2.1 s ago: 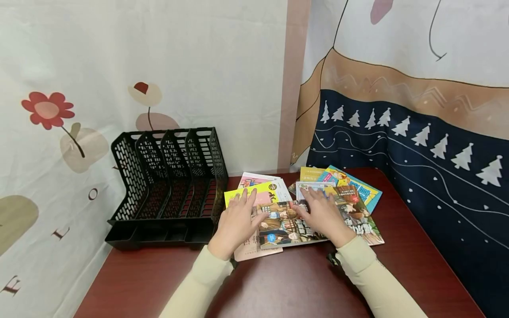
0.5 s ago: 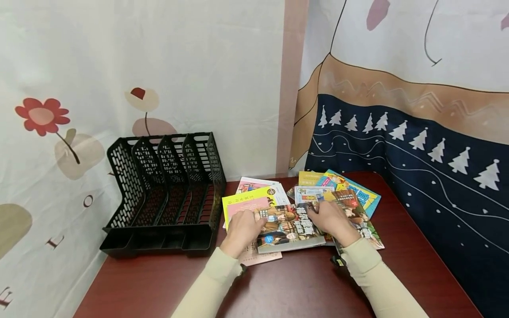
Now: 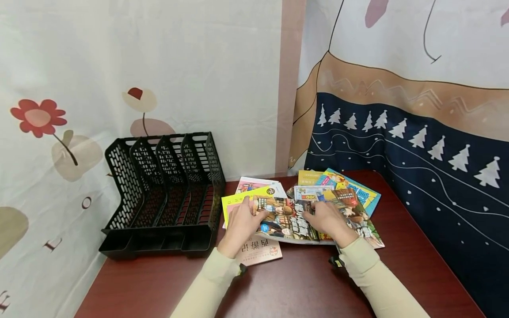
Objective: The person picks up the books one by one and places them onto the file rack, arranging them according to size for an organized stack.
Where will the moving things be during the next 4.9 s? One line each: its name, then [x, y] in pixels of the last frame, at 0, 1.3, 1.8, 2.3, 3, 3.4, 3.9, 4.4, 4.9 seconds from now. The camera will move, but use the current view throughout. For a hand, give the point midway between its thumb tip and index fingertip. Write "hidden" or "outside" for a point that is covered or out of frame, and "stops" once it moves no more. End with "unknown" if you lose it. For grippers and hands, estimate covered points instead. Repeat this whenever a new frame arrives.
dark illustrated detective book with blue sticker: [289, 220] [278, 198] [284, 209] [280, 211] [264, 185] [269, 183] [268, 192] [260, 196] [242, 194]
left hand: [251, 204] [245, 189] [253, 194] [270, 202] [250, 180] [253, 183] [245, 190] [251, 187] [228, 183]
right hand: [301, 217] [293, 188] [294, 188] [284, 188] [274, 195] [270, 197] [276, 198] [267, 200] [262, 208]

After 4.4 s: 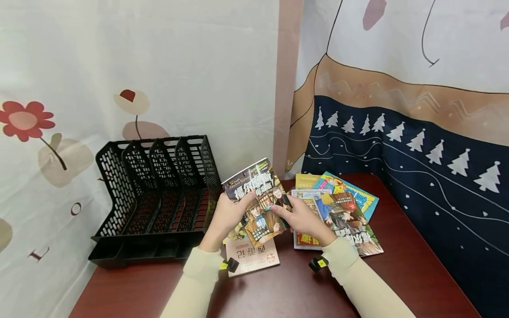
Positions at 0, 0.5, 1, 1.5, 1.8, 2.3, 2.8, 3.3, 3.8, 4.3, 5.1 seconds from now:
dark illustrated detective book with blue sticker: [257, 201] [239, 200] [187, 189] [173, 186] [188, 181] [205, 190] [209, 183] [207, 185] [198, 183] stops
left hand: [248, 192] [224, 188] [173, 188] [158, 187] [176, 183] [201, 187] [204, 184] [196, 172] [216, 176] [254, 199] [266, 214]
right hand: [265, 205] [259, 213] [233, 227] [206, 223] [198, 219] [195, 220] [196, 221] [200, 229] [240, 227] [271, 207] [340, 201]

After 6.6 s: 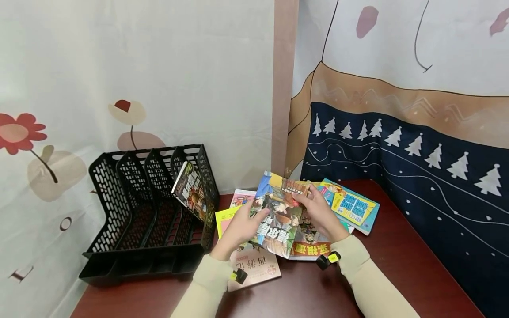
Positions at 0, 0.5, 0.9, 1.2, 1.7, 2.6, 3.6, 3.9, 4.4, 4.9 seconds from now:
illustrated detective book with red sticker: [278, 213] [270, 238] [272, 248] [276, 243] [275, 198] [264, 205] [265, 224] [241, 212] [213, 204] [180, 190]
left hand: [258, 202] [260, 220] [263, 238] [262, 229] [235, 188] [253, 208] [242, 216] [213, 207] [196, 194] [158, 182]
right hand: [289, 188] [277, 196] [271, 225] [277, 226] [288, 192] [269, 197] [267, 199] [258, 210] [239, 226] [210, 233]

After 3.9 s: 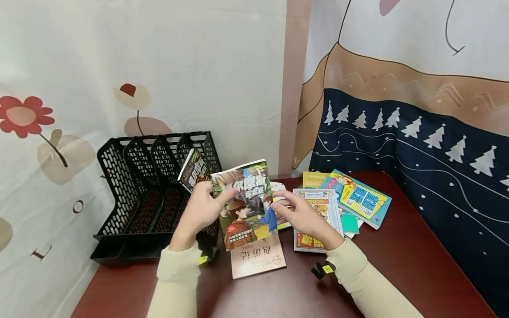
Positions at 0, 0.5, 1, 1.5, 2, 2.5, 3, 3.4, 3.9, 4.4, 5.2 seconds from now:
illustrated detective book with red sticker: [246, 205] [218, 197] [184, 182] [168, 179] [177, 171] [179, 168] [192, 171] [190, 170] [195, 171] [191, 172] [191, 172]
left hand: [218, 198] [201, 184] [163, 171] [139, 187] [161, 172] [161, 172] [178, 174] [175, 171] [186, 177] [196, 182] [190, 186]
right hand: [264, 201] [244, 217] [215, 223] [201, 223] stops

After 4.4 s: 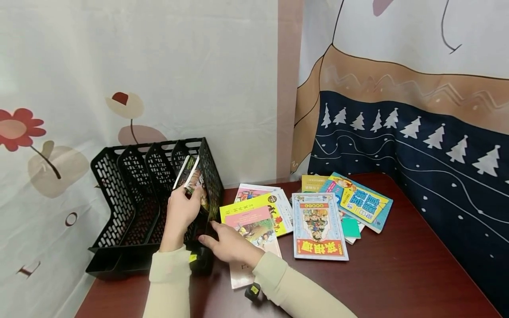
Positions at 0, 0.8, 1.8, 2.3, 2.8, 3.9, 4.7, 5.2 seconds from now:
pale blue book with red and yellow title: [319, 224] [319, 224] [319, 224] [319, 224] [318, 226] [273, 181] [269, 197] [274, 219]
left hand: [192, 189] [186, 193] [241, 197] [276, 215] [289, 240] [257, 187] [261, 198] [259, 223]
right hand: [198, 229] [198, 228] [265, 217] [323, 219] [331, 231] [289, 185] [289, 191] [284, 200]

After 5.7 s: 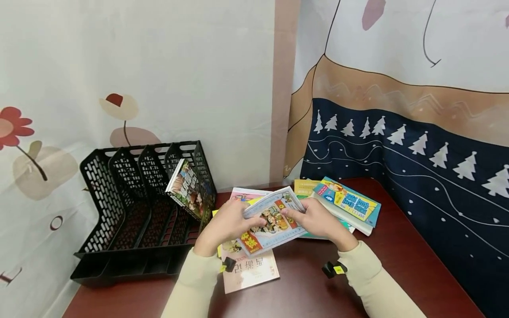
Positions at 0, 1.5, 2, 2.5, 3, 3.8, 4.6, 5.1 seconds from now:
pale blue book with red and yellow title: [270, 221] [264, 210] [272, 230] [275, 201] [272, 200] [270, 205] [277, 216] [271, 217]
left hand: [254, 222] [242, 199] [255, 212] [245, 181] [263, 194] [263, 201] [267, 216] [259, 221]
right hand: [274, 212] [285, 192] [271, 221] [278, 197] [275, 197] [274, 200] [285, 188] [280, 191]

